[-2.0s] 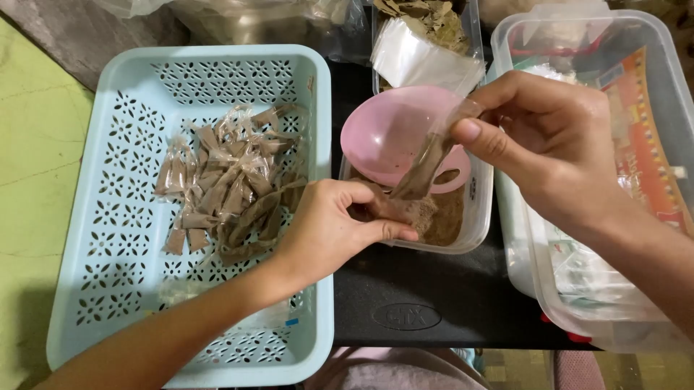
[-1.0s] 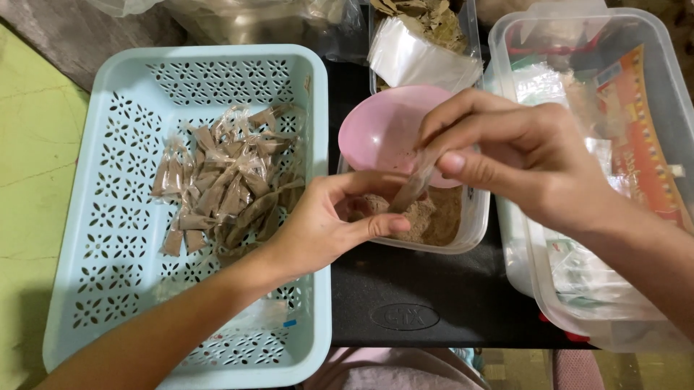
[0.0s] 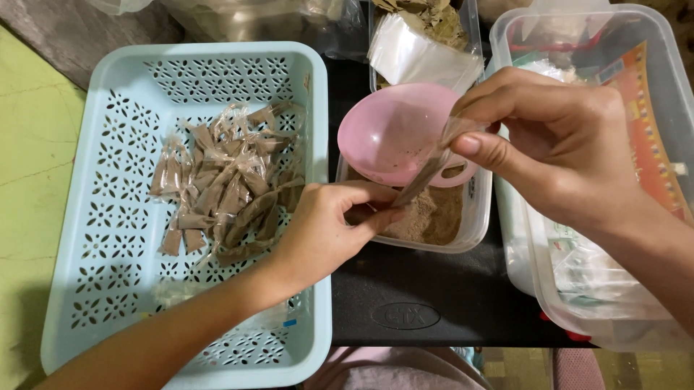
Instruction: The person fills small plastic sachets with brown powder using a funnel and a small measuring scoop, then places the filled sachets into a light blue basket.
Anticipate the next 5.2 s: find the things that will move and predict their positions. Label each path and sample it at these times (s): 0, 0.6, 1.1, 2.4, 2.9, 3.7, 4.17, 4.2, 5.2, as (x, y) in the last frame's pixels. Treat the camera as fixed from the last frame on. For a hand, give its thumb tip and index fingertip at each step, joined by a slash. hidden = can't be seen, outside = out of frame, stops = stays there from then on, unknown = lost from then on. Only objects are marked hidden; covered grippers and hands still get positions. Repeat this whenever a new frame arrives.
clear sachet filled with brown powder: (419, 182) (419, 187) (406, 202) (409, 193) (394, 197) (394, 196) (395, 197) (395, 197) (389, 198)
left hand: (404, 220)/(407, 203) (399, 219)/(404, 203) (408, 238)/(383, 228) (399, 222)/(410, 204) (401, 216)/(416, 195) (392, 213)/(410, 189) (398, 208)/(408, 194) (399, 211)/(404, 197) (387, 206)/(411, 192)
right hand: (455, 144)/(451, 130) (458, 154)/(469, 137) (465, 149)/(460, 135) (436, 155)/(432, 153) (410, 196)/(401, 182) (419, 178)/(424, 166) (436, 150)/(438, 148) (437, 146)/(441, 145) (445, 140)/(422, 169)

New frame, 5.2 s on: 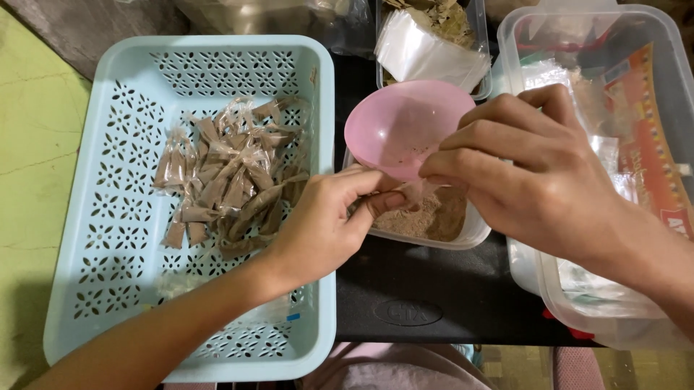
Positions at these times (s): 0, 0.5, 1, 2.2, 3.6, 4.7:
clear sachet filled with brown powder: (397, 195) (395, 192) (402, 193) (395, 174) (401, 199) (389, 192)
left hand: (394, 203)/(419, 190) (395, 193)/(405, 201) (396, 190)/(400, 200) (394, 189)/(399, 163) (402, 212)/(409, 197) (392, 201)/(395, 181)
right hand: (455, 138)/(431, 166) (440, 160)/(425, 171) (428, 188)/(452, 186) (425, 176)/(422, 189) (413, 217)/(414, 191) (411, 191)/(415, 202)

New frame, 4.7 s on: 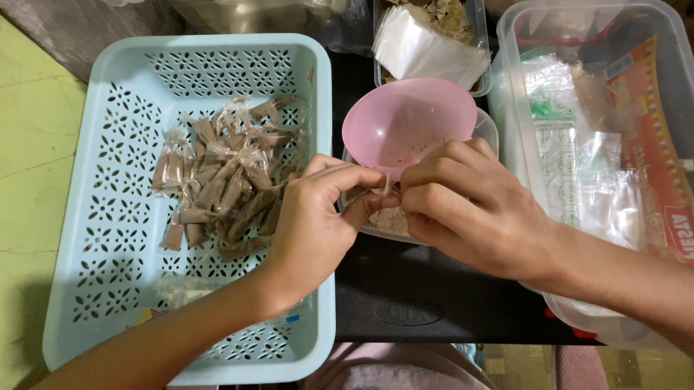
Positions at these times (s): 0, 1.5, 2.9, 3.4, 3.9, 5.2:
clear sachet filled with brown powder: (385, 191) (379, 197) (377, 187) (382, 195) (379, 200) (400, 201)
left hand: (389, 200)/(391, 180) (386, 203)/(378, 190) (391, 196)/(401, 184) (394, 207)/(400, 193) (395, 215)/(398, 196) (405, 220)/(408, 204)
right hand: (407, 189)/(411, 201) (406, 187)/(402, 178) (403, 173)/(404, 184) (407, 202)/(406, 202) (409, 194)/(412, 206) (422, 177)/(416, 172)

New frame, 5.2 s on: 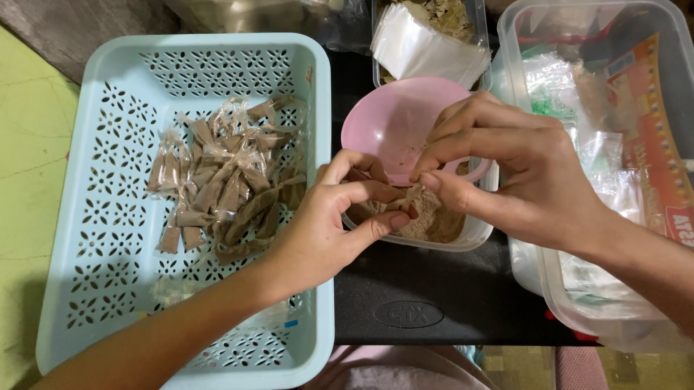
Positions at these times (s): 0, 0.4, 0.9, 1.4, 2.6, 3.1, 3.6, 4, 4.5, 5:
clear sachet filled with brown powder: (399, 202) (404, 200) (390, 158) hidden hidden hidden hidden hidden hidden hidden
left hand: (404, 221)/(407, 204) (407, 223)/(408, 209) (376, 196)/(386, 185) (234, 159)/(214, 103) (256, 261)/(259, 274) (216, 270)/(241, 270) (218, 297)/(240, 276) (220, 267)/(231, 284) (258, 298)/(225, 275) (227, 247)/(283, 231)
right hand: (422, 177)/(415, 172) (434, 156)/(432, 152) (461, 128)/(450, 119) (418, 169)/(411, 172) (397, 179)/(393, 189) (394, 180)/(395, 189) (396, 182)/(396, 189) (391, 184)/(404, 191) (397, 182)/(398, 190) (398, 185)/(399, 192)

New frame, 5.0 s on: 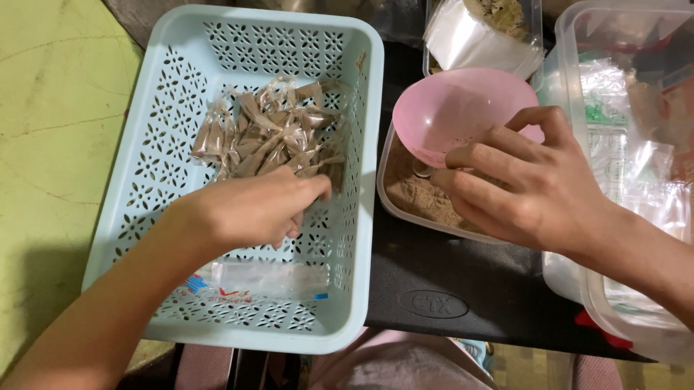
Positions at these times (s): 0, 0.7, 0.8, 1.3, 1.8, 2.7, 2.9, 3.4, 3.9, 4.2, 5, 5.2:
empty clear plastic sachet: hidden (403, 217) (402, 218) (444, 184) (440, 194) (450, 193) (448, 198) (453, 189) (442, 194) (449, 194) (450, 193) (456, 196)
pink plastic funnel: (463, 118) (463, 118) (463, 118) (463, 118) (463, 118) (463, 118) (463, 118) (468, 120) (475, 121) stops
left hand: (265, 218)/(319, 210) (449, 197)/(445, 159) (443, 195)/(439, 170) (443, 194)/(453, 183) (445, 203)/(447, 201) (438, 197)/(438, 206) (440, 210)/(449, 208) (444, 200)/(461, 184) (442, 186)/(439, 199) (447, 191)/(440, 202) (448, 192)/(445, 199) (449, 199)/(446, 204)
right hand: (447, 173)/(449, 179) (467, 189)/(460, 147) (472, 208)/(456, 154) (457, 189)/(458, 160) (464, 173)/(454, 180) (465, 173)/(472, 190) (493, 166)/(463, 187) (476, 167)/(461, 167) (452, 177)/(459, 165) (454, 179)/(464, 184) (458, 198)/(462, 193) (462, 183)/(465, 197)

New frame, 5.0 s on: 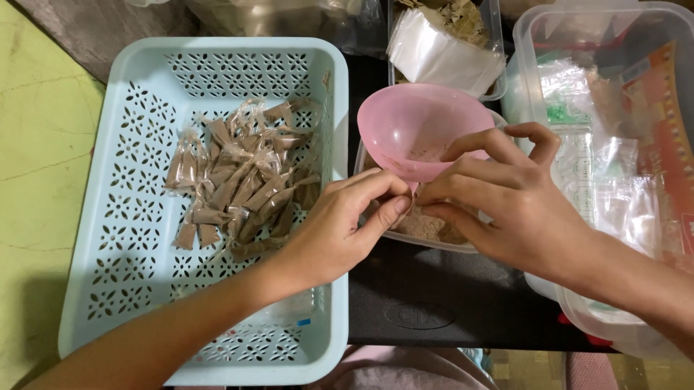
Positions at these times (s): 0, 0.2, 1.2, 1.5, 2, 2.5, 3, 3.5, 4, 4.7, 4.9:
empty clear plastic sachet: (413, 204) (420, 206) (419, 214) (415, 205) (417, 218) (424, 223) (431, 225) (422, 249) (402, 249) (408, 231) (407, 224)
left hand: (409, 205)/(409, 211) (412, 211)/(411, 215) (409, 221)/(411, 222) (408, 211)/(407, 211) (411, 218)/(409, 219) (424, 234)/(429, 217) (430, 245)/(430, 227) (421, 223)/(430, 207) (418, 222)/(422, 219) (416, 221)/(433, 198) (414, 217)/(404, 183)
right hand: (423, 207)/(425, 203) (426, 193)/(429, 206) (409, 235)/(435, 220) (422, 203)/(419, 191) (418, 232)/(443, 207) (414, 218)/(434, 205) (455, 235)/(437, 189) (419, 231)/(414, 233) (403, 259)/(413, 248) (408, 235)/(394, 221) (405, 239)/(406, 228)

